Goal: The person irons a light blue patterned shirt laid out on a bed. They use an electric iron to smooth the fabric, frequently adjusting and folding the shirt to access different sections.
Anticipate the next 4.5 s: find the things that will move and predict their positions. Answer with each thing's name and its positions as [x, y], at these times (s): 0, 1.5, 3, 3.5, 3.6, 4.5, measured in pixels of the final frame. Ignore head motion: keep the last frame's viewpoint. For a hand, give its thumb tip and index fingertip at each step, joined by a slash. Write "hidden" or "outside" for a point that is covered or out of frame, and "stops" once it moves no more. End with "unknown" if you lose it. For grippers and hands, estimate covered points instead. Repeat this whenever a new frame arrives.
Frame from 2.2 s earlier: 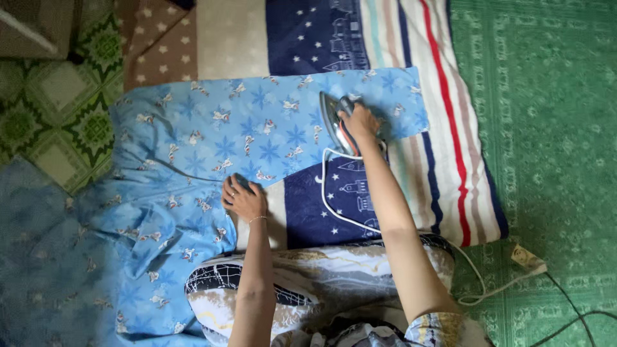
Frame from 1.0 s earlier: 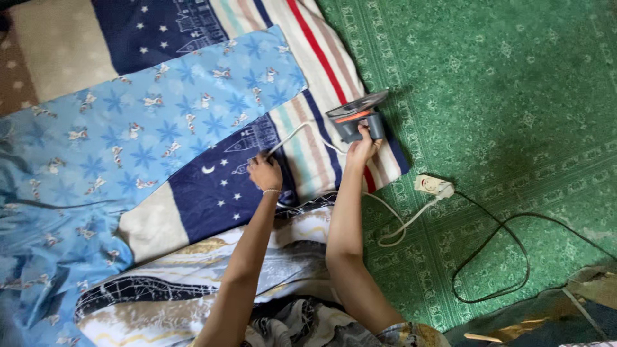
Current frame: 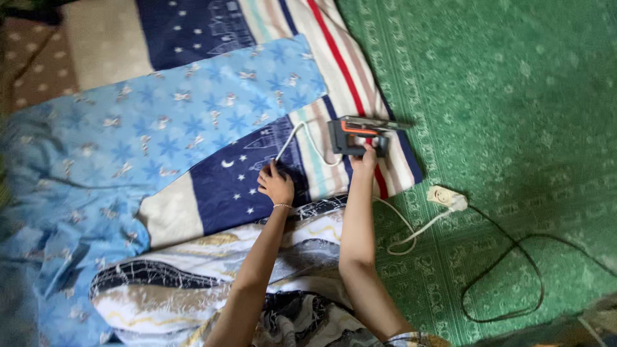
grey and orange electric iron: [362, 135] [337, 140] stops
light blue patterned pajama pants: [140, 149] [130, 166] [154, 188] [152, 205] [147, 205] [167, 231]
left hand: [285, 172]/[272, 160] [13, 229]/[14, 230] [129, 291]/[125, 279] [103, 307]/[99, 300] [53, 301]/[50, 302] [126, 332]/[129, 337]
right hand: [367, 136]/[367, 136] [138, 203]/[134, 197] [167, 156]/[150, 141] [194, 185]/[188, 177] [176, 173]/[171, 166] [224, 264]/[219, 257]

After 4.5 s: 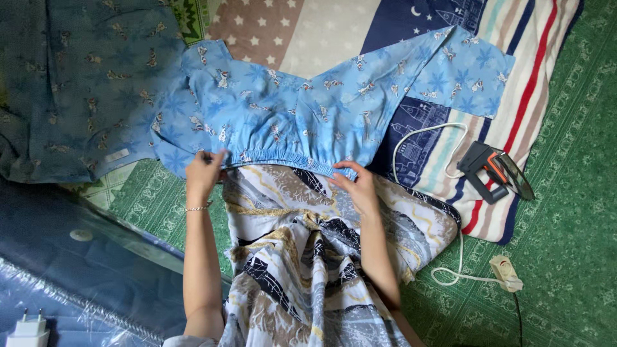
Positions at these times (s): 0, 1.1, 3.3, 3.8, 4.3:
light blue patterned pajama pants: [313, 111] [351, 83] outside [453, 50] outside
left hand: [219, 155]/[215, 160] [296, 127]/[264, 103] outside [375, 7]/outside outside
right hand: [335, 175]/[335, 167] [309, 119]/[288, 92] unknown

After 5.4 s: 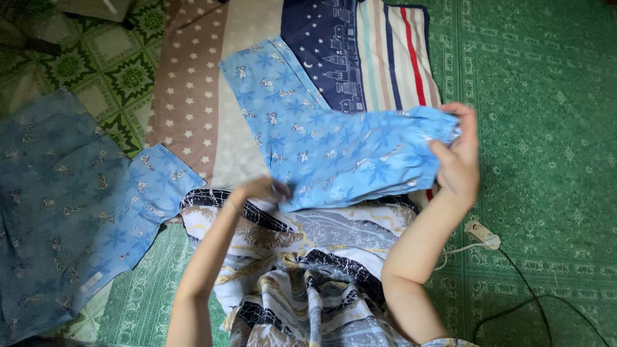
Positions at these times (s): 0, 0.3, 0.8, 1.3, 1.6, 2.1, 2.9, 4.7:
light blue patterned pajama pants: [328, 149] [357, 127] [352, 134] [348, 113] [352, 112] [401, 58] [293, 113] [279, 130]
left hand: [278, 204]/[286, 200] [291, 103]/[300, 101] [304, 81]/[310, 76] [282, 55]/[281, 58] [282, 53]/[287, 45] [181, 22]/[175, 11] [155, 103]/[122, 88] [183, 154]/[176, 144]
right hand: [430, 143]/[446, 108] [488, 147]/[491, 122] [498, 118]/[508, 107] [467, 89]/[472, 77] [471, 84]/[478, 78] [560, 103]/[568, 97] [427, 50]/[450, 44] [325, 163]/[330, 152]

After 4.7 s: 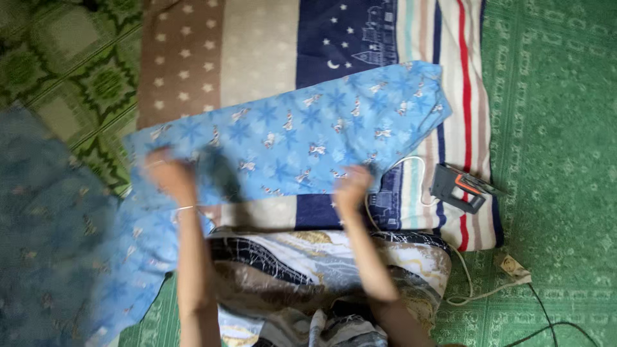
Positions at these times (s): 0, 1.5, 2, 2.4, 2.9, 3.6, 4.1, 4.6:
grey and orange electric iron: [463, 188] [463, 188] [463, 188] [464, 184] [487, 172] [358, 122] [394, 108] [401, 88]
left hand: [179, 165]/[170, 154] [291, 172]/[277, 154] [285, 177]/[286, 165] [305, 185]/[309, 178] [305, 187]/[308, 181] [298, 182]/[296, 169] [273, 132]/[253, 112] [243, 131]/[219, 113]
right hand: [341, 180]/[347, 169] [322, 150]/[340, 130] [394, 176]/[397, 170] [453, 190]/[441, 186] [468, 176]/[483, 173] [357, 122]/[366, 108] [400, 107]/[413, 98] [418, 83]/[422, 79]

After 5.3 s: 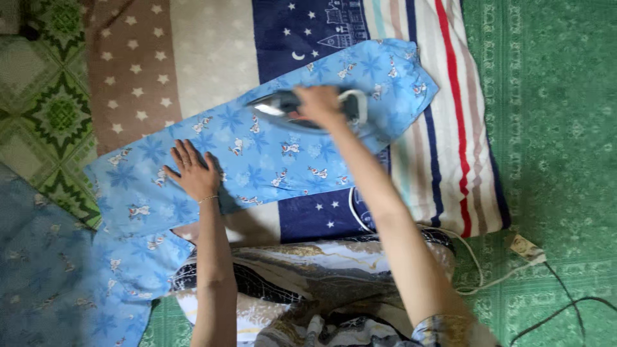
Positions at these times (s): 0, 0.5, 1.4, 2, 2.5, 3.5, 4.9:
grey and orange electric iron: [297, 109] [356, 97] [293, 161] [352, 163] [280, 189] [241, 196] [167, 202]
left hand: [206, 153]/[183, 139] [203, 155]/[182, 141] [203, 176]/[184, 161] [166, 206]/[136, 221] [136, 231]/[106, 238] [130, 227]/[114, 232] [126, 232]/[94, 223]
right hand: [297, 112]/[298, 95] [356, 96]/[377, 78] [305, 155]/[297, 145] [364, 158]/[359, 146] [294, 181]/[287, 172] [251, 189]/[240, 178] [156, 204]/[166, 183]

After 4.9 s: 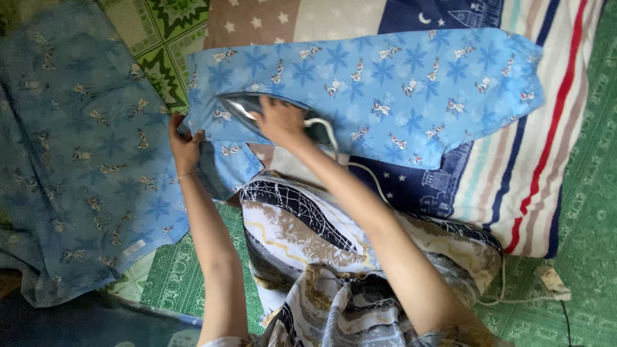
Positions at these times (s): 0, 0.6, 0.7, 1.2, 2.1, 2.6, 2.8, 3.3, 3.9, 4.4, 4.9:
grey and orange electric iron: [262, 116] [325, 119] [351, 126] [414, 134] [426, 105] [507, 145] [513, 165] [521, 158] stops
light blue patterned pajama pants: [359, 93] [359, 93] [359, 93] [359, 93] [359, 93] [359, 93] [359, 93] [359, 93] [359, 93] [363, 80] [365, 74]
left hand: [201, 132]/[177, 112] [201, 131]/[192, 112] [200, 131]/[191, 112] [230, 111]/[208, 94] [320, 119]/[297, 99] [350, 144]/[343, 110] [355, 143]/[368, 125] [348, 133]/[354, 122] [324, 134]/[321, 123] [286, 114]/[267, 114] [265, 92]/[240, 71]
right hand: [253, 113]/[267, 97] [323, 119]/[340, 113] [353, 127]/[370, 123] [415, 135]/[429, 133] [424, 101]/[438, 102] [542, 145]/[519, 145] [545, 166]/[527, 162] [546, 178]/[554, 179] [394, 132]/[398, 110] [399, 134]/[407, 122] [460, 99]/[486, 121]

